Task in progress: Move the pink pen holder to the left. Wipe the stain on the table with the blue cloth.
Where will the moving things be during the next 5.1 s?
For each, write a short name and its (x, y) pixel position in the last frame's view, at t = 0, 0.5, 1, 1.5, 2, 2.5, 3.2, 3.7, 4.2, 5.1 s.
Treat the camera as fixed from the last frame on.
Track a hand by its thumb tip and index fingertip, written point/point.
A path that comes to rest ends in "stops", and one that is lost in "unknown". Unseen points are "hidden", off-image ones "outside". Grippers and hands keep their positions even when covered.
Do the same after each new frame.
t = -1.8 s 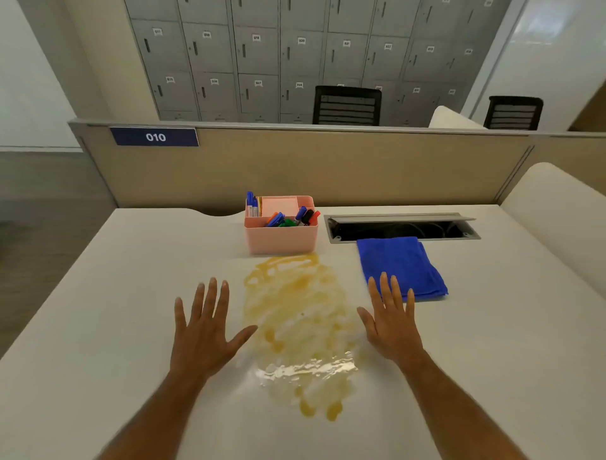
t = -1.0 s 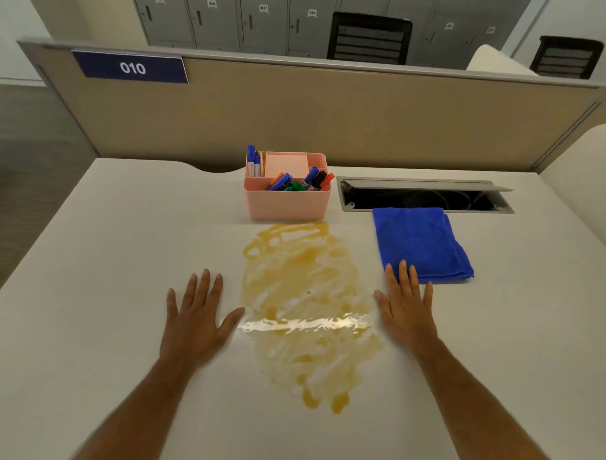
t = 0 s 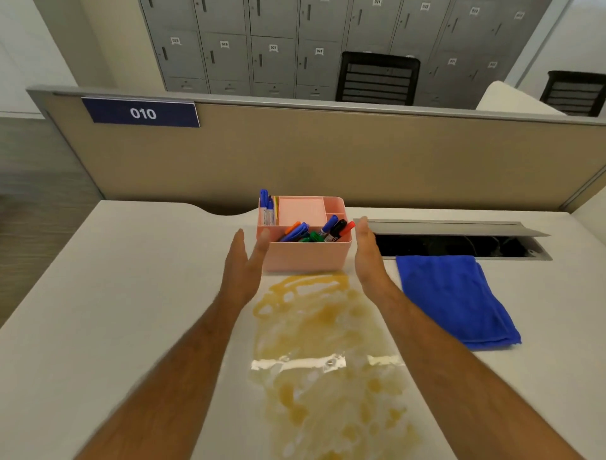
pink pen holder: (303, 236) (303, 233) (233, 217) (176, 230) (174, 235) stops
blue cloth: (454, 300) (454, 300) (454, 300) (454, 300) (454, 300) (454, 300) (456, 299) (428, 295) (398, 351) (376, 287)
left hand: (267, 230)/(245, 228) (263, 210)/(270, 216) (168, 189)/(192, 201) (87, 202)/(126, 215) (88, 213)/(123, 222) (173, 283)/(142, 261) (245, 377)/(207, 318) (243, 371)/(207, 317) stops
right hand: (363, 218)/(346, 225) (355, 208)/(321, 217) (281, 191)/(250, 201) (208, 206)/(200, 214) (209, 216)/(202, 221) (298, 231)/(311, 230) (415, 308)/(418, 301) (452, 278)/(437, 280) (395, 302)/(393, 279) (337, 273)/(341, 253)

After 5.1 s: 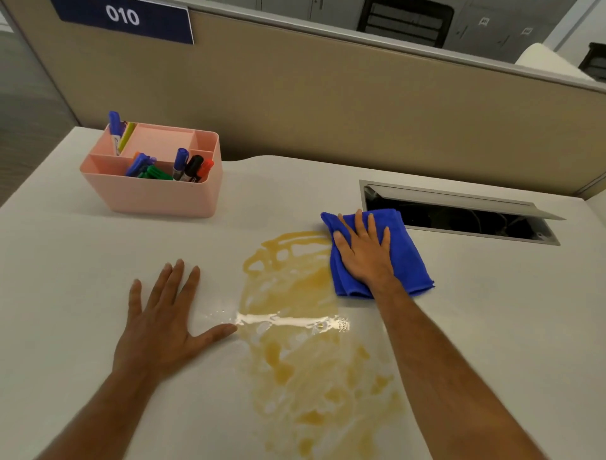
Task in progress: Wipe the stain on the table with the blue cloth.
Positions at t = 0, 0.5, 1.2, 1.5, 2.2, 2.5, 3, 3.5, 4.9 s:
blue cloth: (376, 254) (372, 280) (409, 383) (400, 425) (366, 323) (360, 276) (340, 244) (340, 297) (329, 416)
right hand: (337, 234)/(343, 214) (334, 277)/(327, 249) (360, 371)/(363, 325) (348, 393)/(367, 348) (336, 282)/(362, 268) (327, 244)/(347, 231) (300, 237)/(301, 216) (299, 300)/(290, 272) (284, 375)/(323, 339)

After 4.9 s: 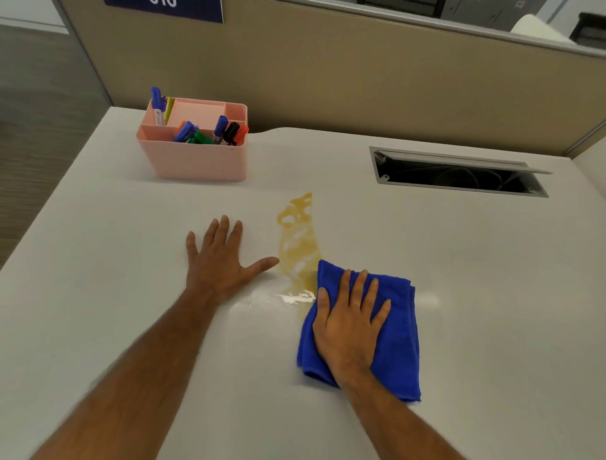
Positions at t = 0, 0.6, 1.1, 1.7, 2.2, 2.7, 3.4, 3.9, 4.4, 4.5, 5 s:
blue cloth: (361, 329) (345, 254) (336, 210) (312, 214) (315, 274) (313, 342) (264, 266) (246, 243) (304, 282) (327, 277) (347, 308)
left hand: (272, 257)/(236, 221) (244, 244)/(207, 209) (244, 245)/(208, 208) (245, 245)/(208, 209) (242, 245)/(209, 211) (215, 224)/(201, 215) (186, 230)/(166, 208) (180, 230)/(167, 211) stops
right hand: (325, 293)/(351, 272) (313, 225)/(337, 213) (298, 192)/(312, 177) (279, 223)/(269, 202) (279, 291)/(264, 263) (256, 339)/(266, 298) (219, 241)/(250, 220) (198, 256)/(202, 224) (271, 298)/(251, 272) (300, 285)/(283, 258) (308, 291)/(311, 263)

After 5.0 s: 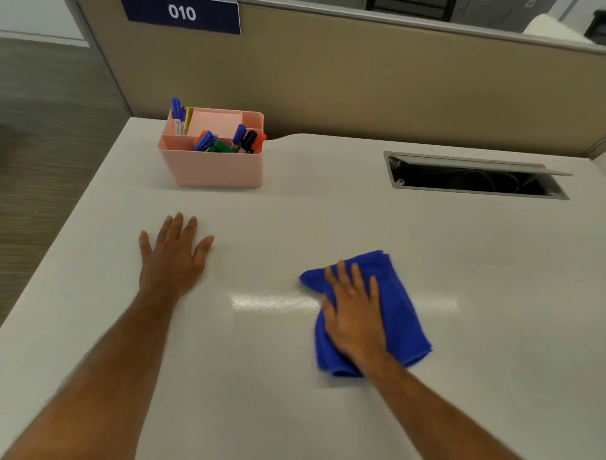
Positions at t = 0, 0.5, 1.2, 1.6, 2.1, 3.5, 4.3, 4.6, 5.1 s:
blue cloth: (366, 314) (261, 305) (282, 298) (280, 260) (280, 217) (322, 332) (321, 208) (342, 208) (354, 264)
left hand: (204, 238)/(189, 220) (201, 240)/(189, 221) (200, 238)/(188, 219) (201, 239)/(189, 219) (201, 238)/(189, 218) (204, 237)/(189, 219) (254, 223)/(236, 203) stops
right hand: (327, 297)/(329, 268) (263, 260)/(254, 272) (227, 319)/(233, 250) (230, 272)/(227, 230) (235, 213)/(241, 189) (288, 364)/(258, 332) (283, 211)/(277, 188) (305, 200)/(309, 180) (310, 259)/(310, 231)

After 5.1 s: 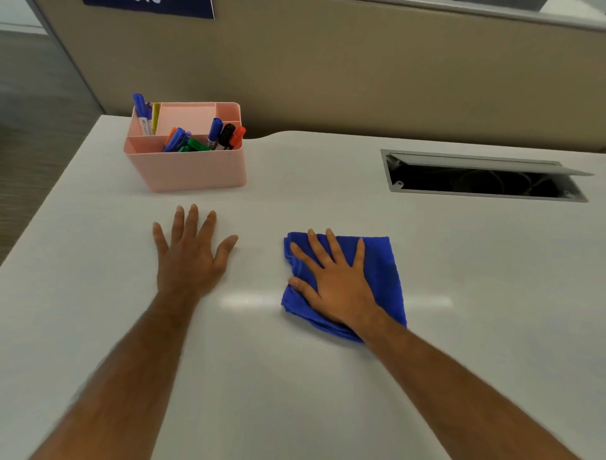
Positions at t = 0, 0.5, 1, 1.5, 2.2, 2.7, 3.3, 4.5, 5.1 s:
blue cloth: (344, 284) (339, 391) (376, 361) (363, 252) (385, 217) (402, 281) (383, 391) (432, 237) (363, 256)
left hand: (230, 236)/(209, 215) (237, 241)/(213, 213) (275, 244)/(249, 211) (292, 243)/(265, 212) (293, 243)/(264, 211) (294, 243)/(265, 213) (294, 244)/(264, 213) (294, 244)/(266, 214) (286, 240)/(268, 212)
right hand: (293, 278)/(296, 244) (280, 417)/(267, 362) (336, 393)/(305, 354) (323, 272)/(306, 240) (343, 212)/(342, 187) (354, 271)/(352, 238) (330, 416)/(315, 356) (387, 233)/(383, 204) (325, 231)/(324, 212)

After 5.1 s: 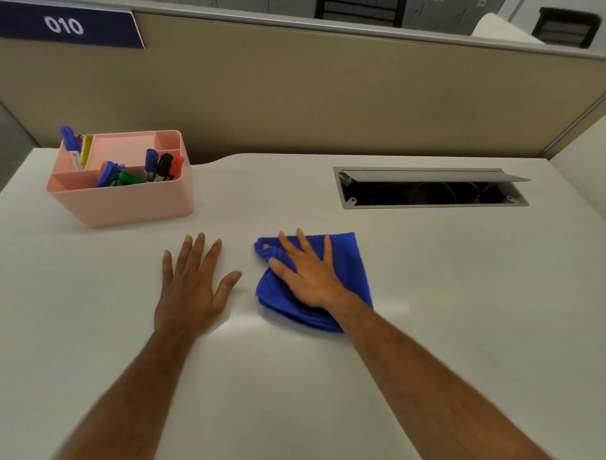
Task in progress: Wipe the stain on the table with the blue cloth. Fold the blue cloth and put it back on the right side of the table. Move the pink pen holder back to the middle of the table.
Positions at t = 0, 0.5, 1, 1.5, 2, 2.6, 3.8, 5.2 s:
pink pen holder: (123, 180) (123, 180) (123, 180) (123, 180) (123, 180) (123, 180) (154, 184) (265, 193)
blue cloth: (314, 279) (306, 258) (385, 265) (446, 251) (436, 247) (441, 246) stops
left hand: (232, 270)/(216, 241) (234, 230)/(247, 231) (349, 247)/(347, 231) (405, 236)/(399, 208) (407, 239)/(382, 211) (343, 202)/(306, 170) (29, 168)/(64, 175) (235, 171)/(221, 181)
right hand: (273, 258)/(275, 236) (321, 260)/(318, 271) (417, 222)/(400, 222) (471, 233)/(464, 217) (462, 232)/(476, 212) (348, 190)/(358, 180) (153, 162)/(167, 168) (316, 185)/(310, 187)

